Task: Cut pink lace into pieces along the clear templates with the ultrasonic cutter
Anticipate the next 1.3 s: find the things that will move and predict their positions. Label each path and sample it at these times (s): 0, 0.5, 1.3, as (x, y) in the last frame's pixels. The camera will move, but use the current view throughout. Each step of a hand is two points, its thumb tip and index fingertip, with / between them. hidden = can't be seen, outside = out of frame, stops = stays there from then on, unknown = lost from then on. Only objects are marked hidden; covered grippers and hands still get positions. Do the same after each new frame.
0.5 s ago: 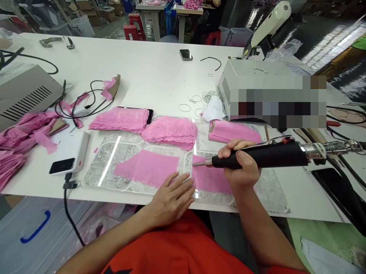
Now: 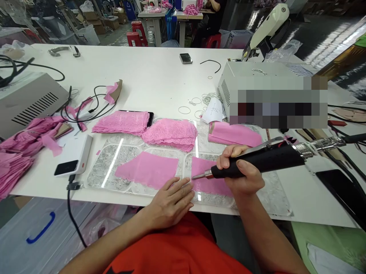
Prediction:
black handheld ultrasonic cutter: (270, 159) (291, 160) (298, 162)
left hand: (191, 203)/(196, 195) (191, 199)/(197, 191) (196, 179)/(199, 170)
right hand: (238, 162)/(235, 156) (254, 157)/(252, 152) (257, 154)/(258, 149)

